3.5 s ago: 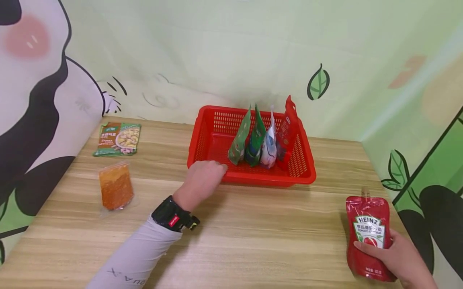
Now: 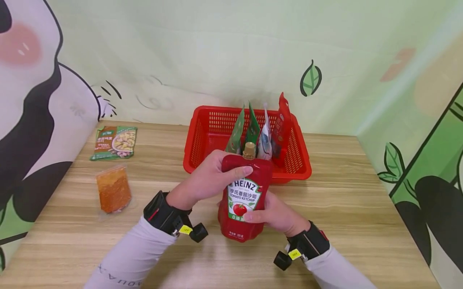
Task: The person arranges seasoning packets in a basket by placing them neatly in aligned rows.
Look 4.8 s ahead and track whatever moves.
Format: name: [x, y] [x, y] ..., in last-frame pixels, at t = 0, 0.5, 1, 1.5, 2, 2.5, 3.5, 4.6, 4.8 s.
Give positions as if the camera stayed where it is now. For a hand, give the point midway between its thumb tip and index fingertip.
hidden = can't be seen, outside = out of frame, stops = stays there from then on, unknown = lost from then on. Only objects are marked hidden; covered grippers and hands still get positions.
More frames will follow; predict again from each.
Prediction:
red Heinz ketchup pouch: [244, 197] [241, 191] [241, 186] [252, 169] [244, 167] [234, 165] [217, 129] [219, 135] [219, 135]
left hand: [249, 169] [247, 164] [244, 158] [241, 152] [251, 159] [235, 158] [220, 111] [221, 119] [221, 122]
right hand: [235, 195] [231, 192] [231, 186] [237, 171] [227, 183] [224, 182] [267, 176] stops

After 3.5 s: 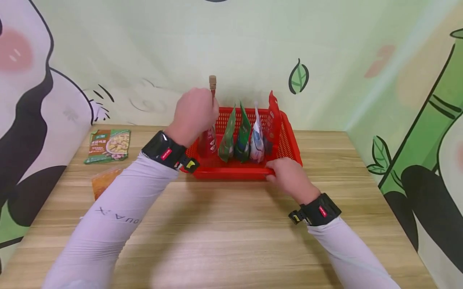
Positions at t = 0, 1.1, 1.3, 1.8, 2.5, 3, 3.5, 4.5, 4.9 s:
left hand: [212, 111] [214, 119] [214, 122] [214, 126] [212, 132] [185, 122] [125, 137] [106, 150] [109, 150]

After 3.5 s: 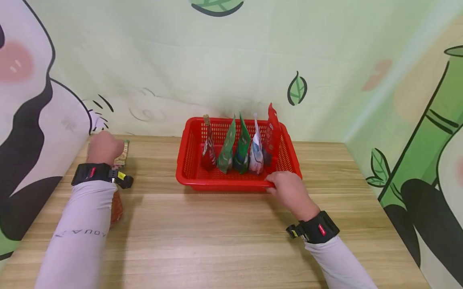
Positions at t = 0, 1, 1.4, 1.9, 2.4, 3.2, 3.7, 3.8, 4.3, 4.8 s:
green and brown soup mix packet: [120, 152] [109, 154] [109, 155] [117, 157] [123, 148] [173, 149] [208, 170] [212, 172] [223, 173] [241, 157]
left hand: [123, 146] [103, 159] [106, 159] [113, 160] [126, 150] [173, 156] [205, 172] [207, 174] [214, 175] [224, 167]
right hand: [259, 183] [259, 184] [260, 184] [259, 183] [259, 183] [247, 182] [224, 188] [221, 189] [224, 186] [236, 168]

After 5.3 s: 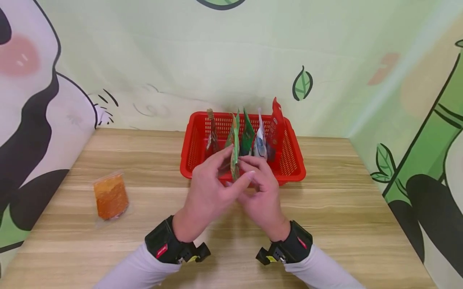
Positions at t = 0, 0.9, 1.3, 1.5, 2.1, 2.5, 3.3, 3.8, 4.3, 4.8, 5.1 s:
green and brown soup mix packet: [235, 149] [199, 141] [195, 122] [198, 126] [204, 136] [204, 138] [204, 145] stops
left hand: [243, 159] [196, 143] [195, 123] [199, 123] [203, 128] [205, 131] [206, 145] [173, 149] [122, 183] [113, 183] [112, 185]
right hand: [229, 172] [244, 176] [263, 180] stops

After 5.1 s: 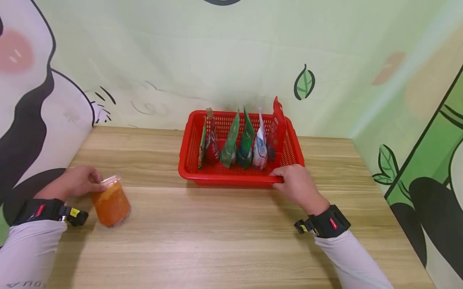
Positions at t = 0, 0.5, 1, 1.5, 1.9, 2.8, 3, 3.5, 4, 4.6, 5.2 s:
clear pouch of orange spice powder: [111, 202] [119, 205] [124, 190] [122, 172] [131, 169] [149, 161] [155, 171] [185, 182] [203, 182] [212, 177] [223, 161]
left hand: [110, 185] [115, 181] [126, 165] [127, 156] [126, 157] [148, 143] [154, 152] [184, 163] [197, 162] [205, 156] [212, 147]
right hand: [265, 178] [264, 177] [264, 177] [264, 177] [264, 177] [249, 177] [236, 175] [197, 183] [197, 183] [211, 177] [220, 166]

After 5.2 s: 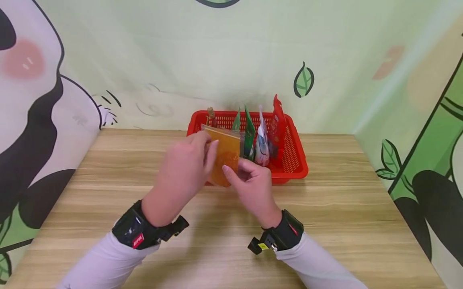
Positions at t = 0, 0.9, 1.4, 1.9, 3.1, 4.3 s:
clear pouch of orange spice powder: [223, 157] [216, 150] [197, 140] [189, 124] [198, 135] [201, 139]
left hand: [214, 145] [217, 144] [191, 131] [184, 115] [198, 130] [201, 138]
right hand: [221, 164] [214, 168] [244, 177] [260, 179] [266, 176] [266, 176]

